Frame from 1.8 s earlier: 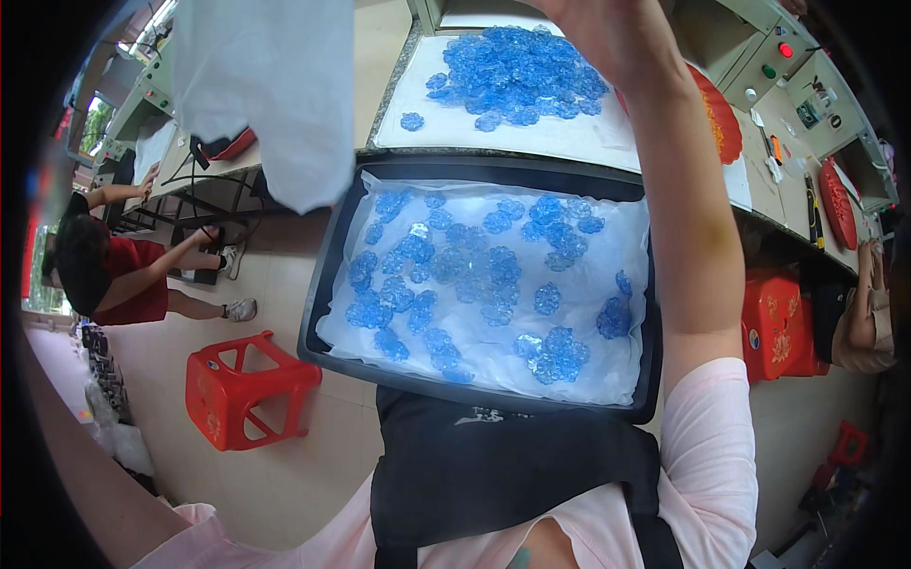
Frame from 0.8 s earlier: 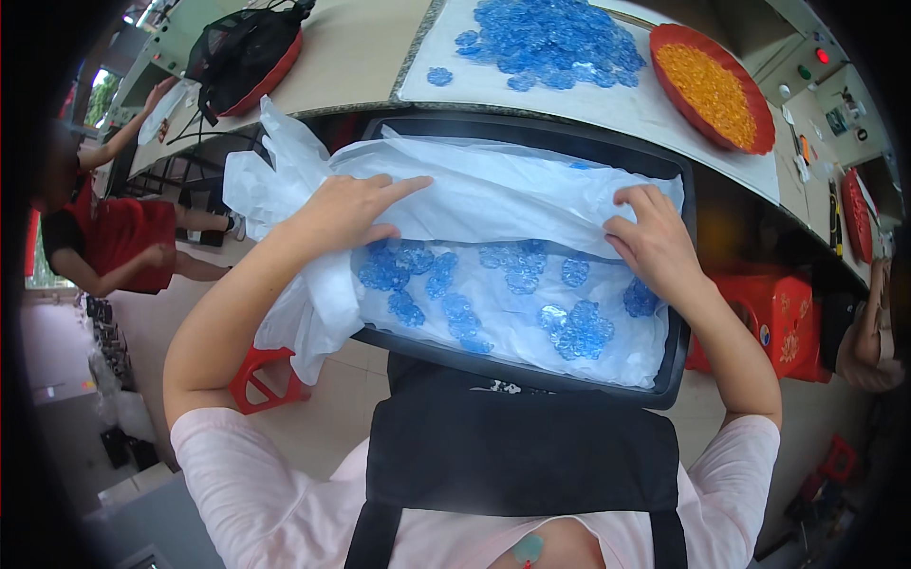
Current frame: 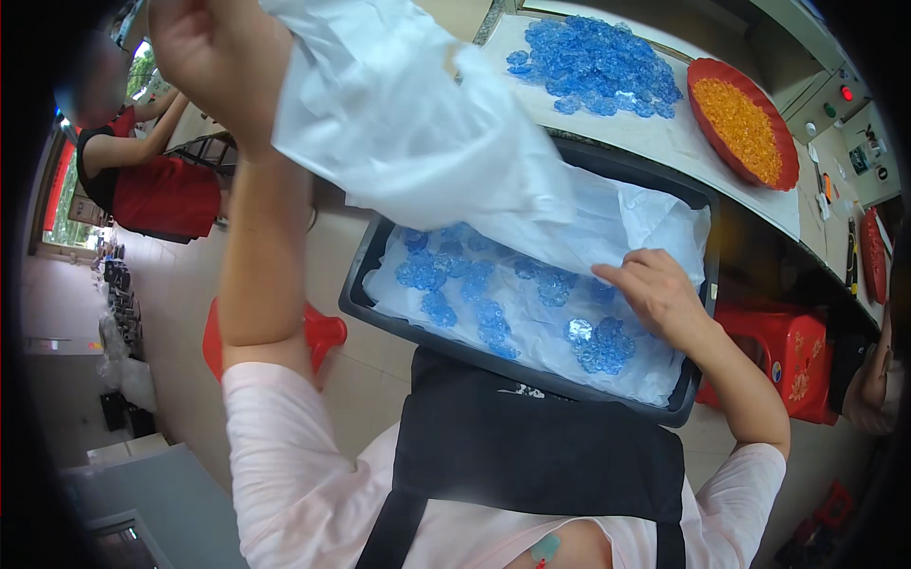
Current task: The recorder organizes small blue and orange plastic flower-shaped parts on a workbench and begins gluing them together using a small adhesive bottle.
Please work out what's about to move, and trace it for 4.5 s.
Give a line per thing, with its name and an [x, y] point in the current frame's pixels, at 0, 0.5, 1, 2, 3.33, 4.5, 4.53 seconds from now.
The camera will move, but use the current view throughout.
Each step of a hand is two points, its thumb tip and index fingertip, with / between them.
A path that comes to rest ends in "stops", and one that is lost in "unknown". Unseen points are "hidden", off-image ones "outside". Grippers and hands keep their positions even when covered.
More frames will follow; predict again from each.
white tissue sheet: [448, 142] [540, 224] [542, 234] [524, 257] [554, 217] hidden hidden
black tray of blue flower parts: [527, 282] [527, 282] [527, 282] [527, 282] [525, 273] outside outside
left hand: outside [547, 260]/[556, 213] [467, 253]/[513, 220] [499, 360]/[541, 307] [423, 194]/[430, 127] outside outside
right hand: [633, 286]/[609, 267] [594, 314]/[551, 286] [662, 237]/[633, 218] [595, 301]/[556, 236] [662, 252]/[653, 238] unknown

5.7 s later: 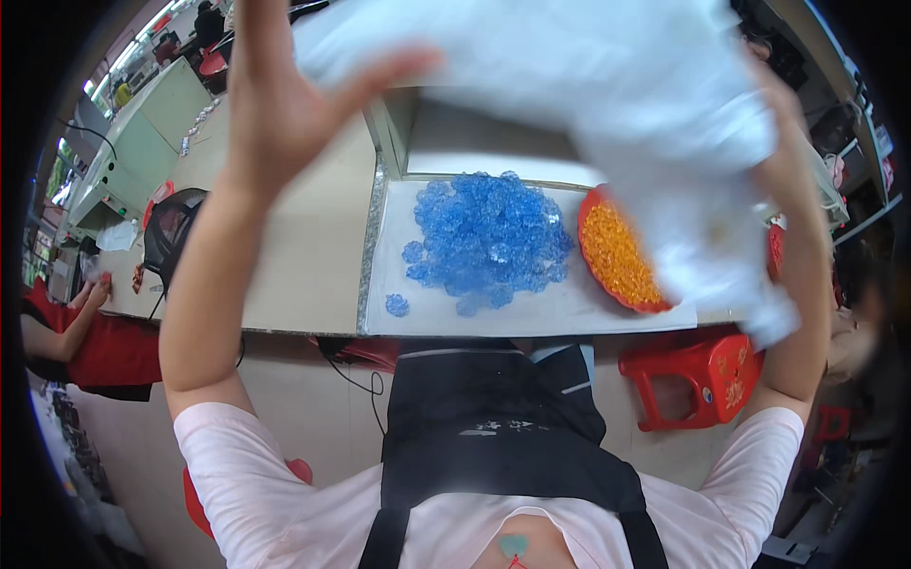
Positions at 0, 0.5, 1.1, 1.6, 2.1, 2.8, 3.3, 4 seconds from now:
white tissue sheet: [612, 85] [466, 159] [501, 153] [519, 132] [534, 123] [543, 112] stops
left hand: [436, 46]/outside [537, 268]/[582, 225] [475, 137]/[505, 112] [486, 105]/[497, 85] [509, 108]/[503, 95] [412, 220]/[407, 181] [360, 333]/[355, 330] [422, 391]/[412, 389]
right hand: [717, 119]/[700, 73] [559, 144]/[556, 129] [562, 158]/[556, 147] [585, 115]/[589, 95] [552, 94]/[555, 80] [620, 190]/[626, 181] [605, 377]/[610, 364] [528, 381]/[524, 377]

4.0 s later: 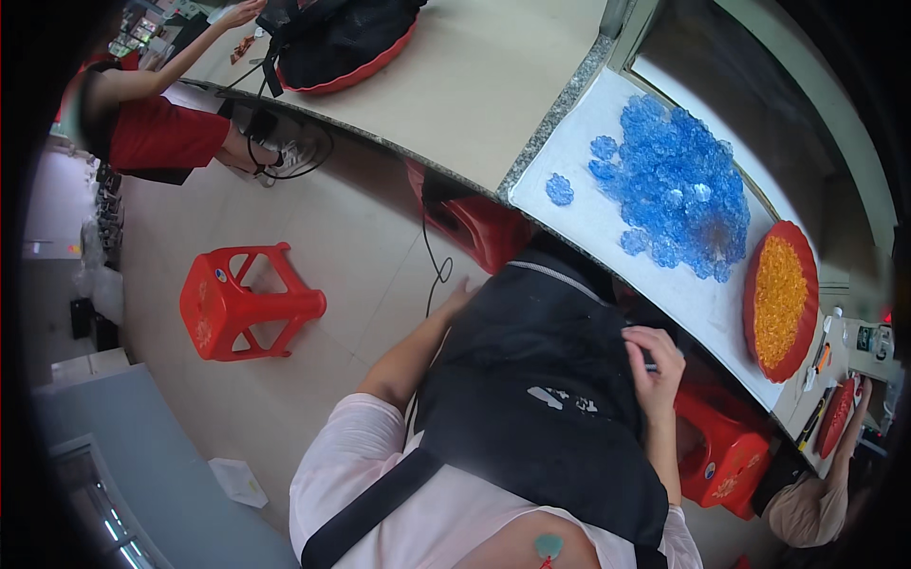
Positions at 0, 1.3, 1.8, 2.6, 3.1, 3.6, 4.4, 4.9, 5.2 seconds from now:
left hand: [482, 284]/[470, 276] [450, 220]/[443, 217] [648, 323]/[661, 307] [667, 301]/[676, 294] [670, 308]/[677, 302] [672, 302]/[673, 297] [692, 315]/[697, 310] [679, 311]/[682, 307] [682, 308]/[685, 304]
right hand: [630, 344]/[630, 337] [731, 334]/[729, 310] [666, 371]/[659, 329] [709, 356]/[678, 311] [721, 362]/[682, 310] [649, 360]/[682, 306] [720, 363]/[699, 321] [672, 359]/[691, 318] [695, 364]/[694, 319]

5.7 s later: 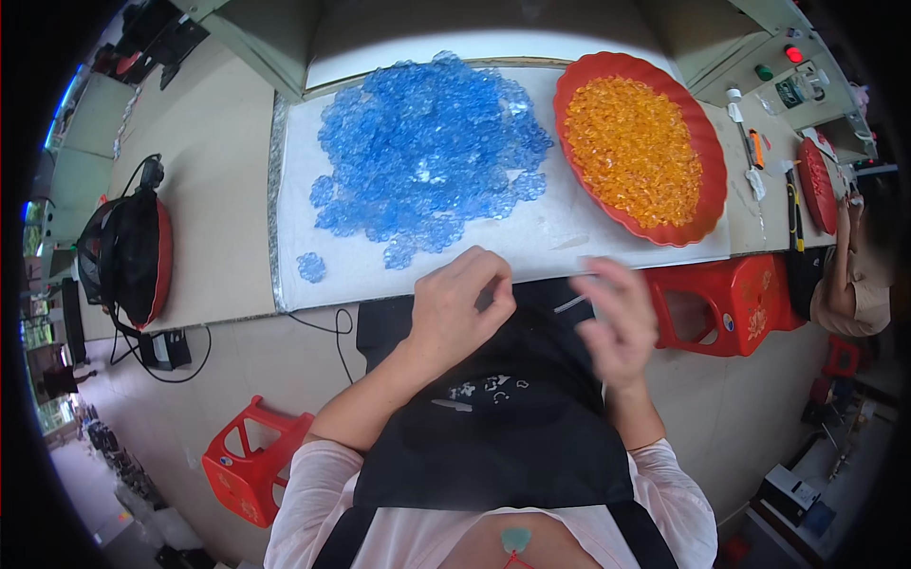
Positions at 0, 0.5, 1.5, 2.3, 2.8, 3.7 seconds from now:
red scalloped bowl: [639, 149] [649, 162] [661, 146] [660, 134] [605, 95] [661, 87]
pile of orange plastic parts: [633, 151] [641, 165] [615, 144] [601, 142] [534, 114] [558, 117]
pile of blue plastic flowers: [424, 154] [409, 144] [381, 143] stops
left hand: [508, 283]/[501, 283] [550, 199]/[565, 168] [553, 135]/[533, 106] [567, 116]/[551, 91] [542, 236]/[493, 145] [566, 206]/[522, 121]
right hand: [582, 317]/[580, 280] [729, 228]/[708, 245] [800, 128]/[775, 169] [765, 53]/[763, 109] outside outside

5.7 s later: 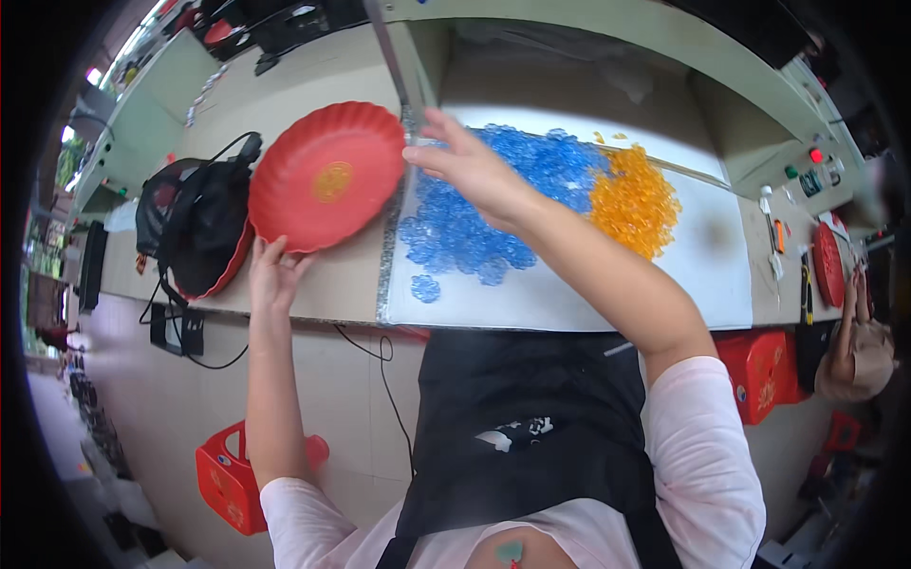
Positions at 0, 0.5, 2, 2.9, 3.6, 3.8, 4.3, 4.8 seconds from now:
pile of orange plastic parts: [632, 202] [632, 202] [602, 225] [622, 201] [610, 211] stops
single blue plastic flower: [426, 289] [426, 289] [426, 289] [426, 289] [442, 300] [532, 308] [556, 299] [564, 303]
small glue bottle: hidden hidden [810, 252] [733, 270] [601, 295] [601, 261] [649, 295] [647, 294]
left hand: [281, 230]/[270, 220] [457, 284]/[456, 237] [627, 294]/[642, 261] [641, 276]/[659, 260] [445, 315]/[439, 286] [525, 323]/[525, 288] [556, 329]/[554, 279] [560, 333]/[566, 291]
right hand: [410, 156]/[423, 120] [807, 449]/[795, 415] [583, 147]/[581, 128] [792, 260]/[796, 256] [588, 325]/[580, 289] [582, 292]/[577, 258] [643, 321]/[653, 298] [649, 318]/[659, 296]

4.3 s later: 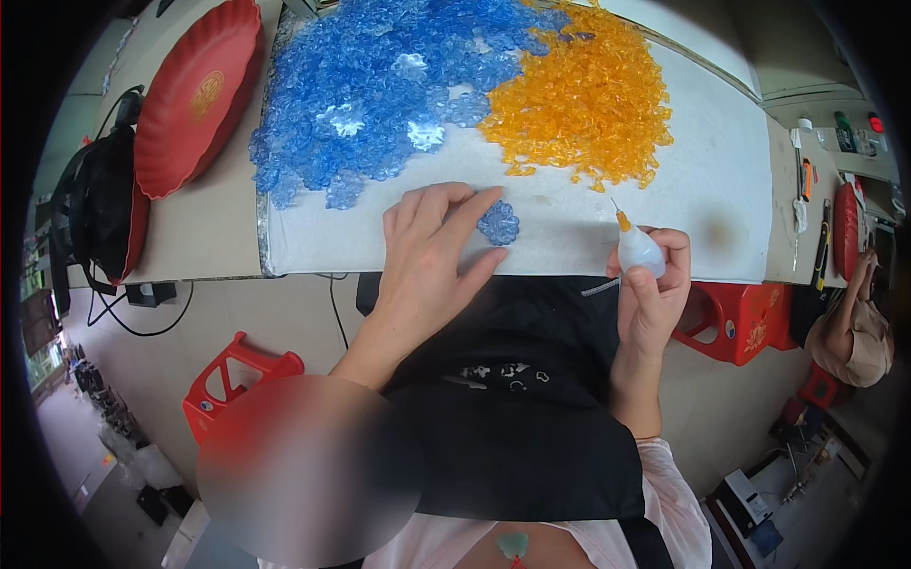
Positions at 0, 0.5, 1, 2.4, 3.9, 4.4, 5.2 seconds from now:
single blue plastic flower: [498, 223] [511, 228] [516, 225] [518, 224] hidden hidden [520, 223]
small glue bottle: [638, 249] [636, 245] [603, 250] [582, 247] [581, 252] stops
left hand: [500, 262]/[495, 195] [505, 269]/[512, 213] [509, 255]/[497, 205] [505, 247]/[493, 206] unknown
right hand: [625, 266]/[645, 233] [635, 265]/[654, 231] [589, 273]/[634, 245] [555, 282]/[606, 249] [550, 285]/[606, 254] stops

